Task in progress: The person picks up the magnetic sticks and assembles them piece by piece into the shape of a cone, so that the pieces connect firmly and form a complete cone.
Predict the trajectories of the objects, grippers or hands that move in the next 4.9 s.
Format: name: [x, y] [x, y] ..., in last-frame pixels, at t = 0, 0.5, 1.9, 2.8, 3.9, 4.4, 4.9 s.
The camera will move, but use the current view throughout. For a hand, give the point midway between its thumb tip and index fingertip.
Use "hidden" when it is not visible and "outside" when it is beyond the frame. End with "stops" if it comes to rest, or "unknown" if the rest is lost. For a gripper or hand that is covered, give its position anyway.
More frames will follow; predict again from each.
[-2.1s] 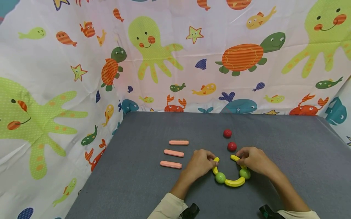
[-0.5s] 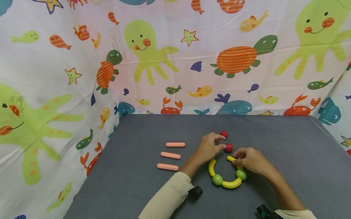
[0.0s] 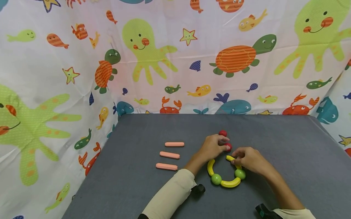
red magnetic ball: [228, 147] [227, 147] [219, 151] [221, 154] stops
left hand: [230, 143] [230, 145] [221, 149] [222, 152] [215, 156] [214, 157] [215, 153]

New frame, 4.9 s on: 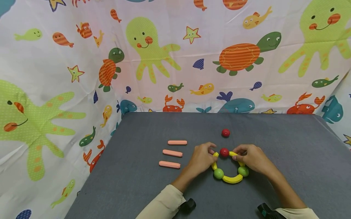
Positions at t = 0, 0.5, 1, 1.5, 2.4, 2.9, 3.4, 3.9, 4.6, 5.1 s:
yellow and green magnetic ring: [229, 168] [229, 167] [229, 167] [229, 167] [229, 165] [232, 160] [232, 160] [229, 160] stops
red magnetic ball: [224, 153] [224, 153] [224, 153] [224, 153] [231, 151] [242, 153] [244, 157] [242, 158] stops
pink magnetic stick: [170, 164] [170, 164] [170, 164] [170, 164] [170, 164] [170, 164] [173, 159] [182, 151] [202, 143] [215, 138]
left hand: [218, 151] [220, 152] [220, 152] [213, 153] [181, 158] [173, 162] [176, 158] [184, 153] [203, 146] [216, 141]
right hand: [233, 155] [233, 155] [233, 155] [228, 150] [229, 150] [238, 151] [241, 155] [240, 157] stops

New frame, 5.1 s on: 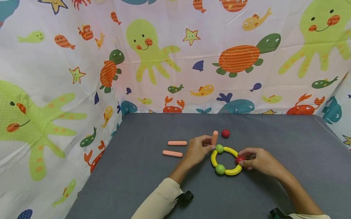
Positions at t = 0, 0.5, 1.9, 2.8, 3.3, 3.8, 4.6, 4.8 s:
pink magnetic stick: [214, 139] [218, 137] [221, 140] [223, 140] [224, 139] stops
pink magnetic stick: [172, 153] [172, 153] [172, 153] [172, 153] [174, 154] [174, 155] [178, 150] [181, 148]
left hand: [216, 142] [220, 141] [208, 145] [181, 148] [173, 150] [174, 152] [177, 150] [180, 148]

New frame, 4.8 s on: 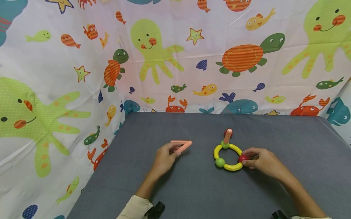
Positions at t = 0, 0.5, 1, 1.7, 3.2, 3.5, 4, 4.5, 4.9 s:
yellow and green magnetic ring: [229, 157] [226, 157] [223, 157] [221, 157] [222, 156] [221, 156] [223, 157] [226, 158] [226, 159]
red magnetic ball: [242, 159] [238, 163] [233, 166] [228, 166] [228, 167] [229, 167] [228, 168] [226, 170] [222, 169]
pink magnetic stick: [228, 137] [228, 137] [228, 138] [228, 139] [228, 139] [228, 139] [231, 141] [237, 146] [241, 149]
pink magnetic stick: [184, 147] [188, 145] [194, 145] [208, 144] [210, 145] [210, 145] [213, 144] [217, 142] [220, 141]
left hand: [183, 148] [189, 147] [197, 147] [210, 146] [211, 151] [211, 151] [213, 150] [217, 148] [219, 147]
right hand: [241, 158] [237, 161] [233, 164] [229, 165] [228, 144] [226, 145] [229, 148] [235, 153] [238, 157]

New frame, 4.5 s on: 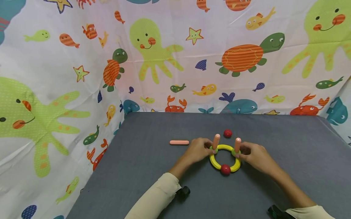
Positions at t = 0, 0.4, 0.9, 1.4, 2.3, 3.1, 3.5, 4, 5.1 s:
red magnetic ball: [225, 170] [221, 168] [215, 164] [211, 159] stops
pink magnetic stick: [237, 145] [240, 149] [239, 153] [235, 156] stops
pink magnetic stick: [216, 142] [219, 140] [223, 138] stops
pink magnetic stick: [179, 142] [179, 142] [179, 142] [179, 142] [179, 142] [179, 142] [179, 142] [182, 144] [190, 138]
left hand: [216, 148] [219, 146] [222, 144] [226, 144] [210, 141] [191, 138] [184, 137] [183, 141] [192, 140]
right hand: [235, 153] [237, 157] [237, 161] [233, 165] stops

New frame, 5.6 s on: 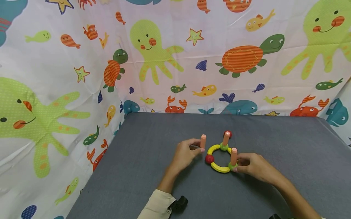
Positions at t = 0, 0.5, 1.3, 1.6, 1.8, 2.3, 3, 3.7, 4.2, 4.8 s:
red magnetic ball: [228, 134] [228, 134] [228, 134] [228, 134] [228, 134] [228, 134] [228, 134] [228, 133] [232, 136] [236, 137]
pink magnetic stick: [203, 142] [212, 149] stops
left hand: [205, 146] [214, 151] [214, 152] [214, 152] [214, 152] [214, 152] [216, 147] stops
right hand: [232, 166] [231, 165] [232, 166] [232, 166] [232, 166] [234, 154] [230, 133] [227, 135] [232, 136] [235, 136]

